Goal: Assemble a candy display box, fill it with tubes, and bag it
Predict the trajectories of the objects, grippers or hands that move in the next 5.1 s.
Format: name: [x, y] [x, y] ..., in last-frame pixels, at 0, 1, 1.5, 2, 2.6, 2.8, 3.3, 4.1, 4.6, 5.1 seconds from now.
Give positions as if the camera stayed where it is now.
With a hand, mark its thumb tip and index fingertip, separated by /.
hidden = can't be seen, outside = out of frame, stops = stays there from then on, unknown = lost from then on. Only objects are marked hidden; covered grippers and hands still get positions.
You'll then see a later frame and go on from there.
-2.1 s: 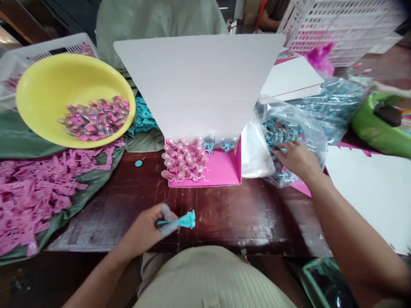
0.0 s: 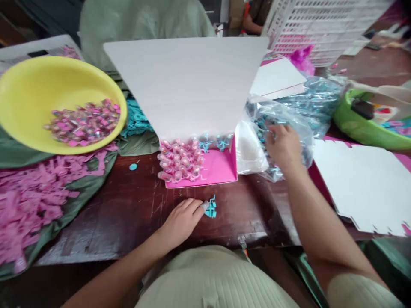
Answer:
teal plastic toy handles: [209, 208] [197, 205] [206, 201] [207, 202] [211, 201] [208, 203] [204, 198] [205, 147] [203, 149] [205, 150]
clear candy tube with teal cap: hidden [217, 200] [215, 200] [216, 191] [218, 188] [221, 192] [208, 185] hidden hidden hidden
clear candy tube with teal cap: hidden hidden hidden hidden [229, 201] [225, 204] [220, 198] hidden hidden hidden
left hand: [200, 215]/[210, 207] [198, 211]/[203, 204] [200, 206]/[209, 201] [211, 209]/[216, 197] [221, 207]/[220, 197] [215, 208]/[216, 198] [213, 207]/[213, 203] [191, 145]/[197, 145] [189, 145]/[196, 146] [192, 153]/[204, 144]
right hand: [265, 139]/[266, 135] [222, 207]/[218, 196] [217, 206]/[210, 201] [271, 168]/[273, 168] [234, 209]/[225, 199] [231, 211]/[222, 203] [229, 207]/[216, 185] [212, 150]/[214, 145] [208, 148]/[210, 146] [211, 149]/[211, 143]

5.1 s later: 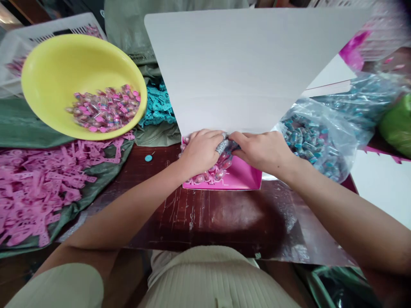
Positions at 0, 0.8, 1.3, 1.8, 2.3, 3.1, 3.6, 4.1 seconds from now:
teal plastic toy handles: hidden hidden hidden hidden [161, 193] [207, 224] [227, 222] [236, 213]
clear candy tube with teal cap: hidden hidden hidden hidden [296, 177] [220, 225] [236, 224] [251, 211]
left hand: [215, 149]/[228, 141] [162, 119]/[159, 110] [165, 131]/[168, 126] [170, 126]/[170, 120] [171, 195]/[165, 180] [203, 235]/[214, 225] [210, 226]/[227, 220] [228, 217]/[240, 217]
right hand: [236, 147]/[236, 140] [294, 152]/[294, 147] [293, 156]/[293, 154] [317, 154]/[322, 144] [291, 186]/[290, 171] [227, 232]/[216, 220] [241, 230]/[227, 218] [260, 213]/[251, 194]

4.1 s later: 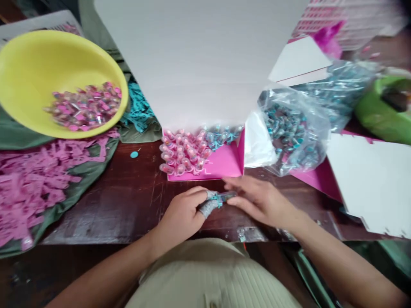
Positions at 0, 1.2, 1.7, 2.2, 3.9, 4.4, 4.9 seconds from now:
teal plastic toy handles: [215, 199] [221, 194] [227, 184] hidden hidden hidden hidden
clear candy tube with teal cap: [228, 196] [235, 184] [237, 170] hidden hidden hidden hidden
clear candy tube with teal cap: hidden [239, 196] [249, 187] hidden hidden hidden hidden
left hand: [207, 204]/[219, 203] [227, 200]/[229, 193] [235, 194]/[234, 192] [207, 152]/[203, 148] [153, 122]/[151, 112] unknown
right hand: [235, 196]/[227, 178] [239, 201]/[233, 200] [255, 200]/[246, 182] unknown

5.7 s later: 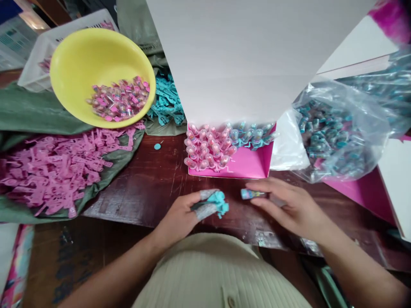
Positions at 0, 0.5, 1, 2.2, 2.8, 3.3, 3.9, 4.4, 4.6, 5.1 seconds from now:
teal plastic toy handles: [217, 202] [240, 201] [246, 193] [241, 198] [258, 161] [242, 150] hidden hidden hidden hidden
clear candy tube with teal cap: [251, 194] [250, 202] [260, 192] [260, 192] [295, 154] [253, 141] [243, 144] hidden hidden hidden
clear candy tube with teal cap: hidden hidden hidden [259, 200] [295, 156] [266, 143] hidden hidden hidden hidden
left hand: [216, 207]/[220, 198] [226, 205]/[237, 209] [233, 194]/[242, 196] [240, 200]/[239, 198] [244, 184]/[233, 154] [225, 157]/[235, 153] [224, 157]/[235, 152] [179, 136]/[177, 126] [155, 124]/[155, 117] [169, 128]/[172, 124]
right hand: [263, 199]/[255, 186] [255, 209]/[245, 197] [272, 183]/[263, 180] [259, 210]/[255, 203] [271, 169]/[267, 154] [250, 148]/[248, 144] [243, 152]/[247, 149] [238, 151]/[240, 150] [267, 143]/[269, 132] [323, 138]/[322, 136]

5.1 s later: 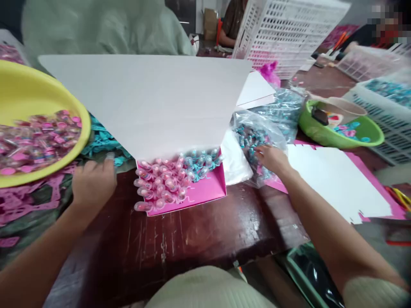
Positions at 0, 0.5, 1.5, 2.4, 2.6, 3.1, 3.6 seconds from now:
teal plastic toy handles: [118, 160] [141, 232] [210, 222] [209, 216] [208, 219] [239, 237] [213, 175]
clear candy tube with teal cap: hidden [248, 169] [222, 218] [214, 202] [219, 205] [252, 228] [220, 169]
clear candy tube with teal cap: hidden hidden hidden [231, 216] [228, 218] [253, 231] [227, 173]
left hand: [115, 170]/[119, 164] [137, 245]/[155, 225] [200, 230]/[211, 229] [218, 223]/[218, 214] [212, 227]/[214, 221] [232, 233]/[229, 245] [198, 182]/[205, 174]
right hand: [256, 152]/[255, 150] [243, 176]/[238, 165] [224, 227]/[214, 215] [236, 224]/[225, 214] [230, 224]/[224, 219] [246, 247]/[227, 218] [218, 178]/[223, 172]

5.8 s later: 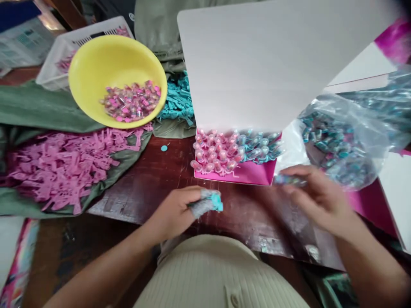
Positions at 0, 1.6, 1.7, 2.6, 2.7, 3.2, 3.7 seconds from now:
teal plastic toy handles: [214, 201] [245, 197] [248, 194] [246, 196] [248, 202] [252, 179] [256, 160]
clear candy tube with teal cap: [289, 180] [252, 186] [254, 182] [264, 192] [268, 198] [260, 165] hidden
clear candy tube with teal cap: hidden [330, 150] [325, 154] [264, 199] [267, 204] [264, 168] [271, 158]
left hand: [212, 202]/[220, 203] [256, 203]/[252, 199] [258, 203]/[254, 199] [245, 201]/[246, 195] [248, 205]/[247, 200] [233, 168]/[242, 168] [235, 161]/[240, 162]
right hand: [276, 197]/[271, 183] [322, 150]/[321, 145] unknown

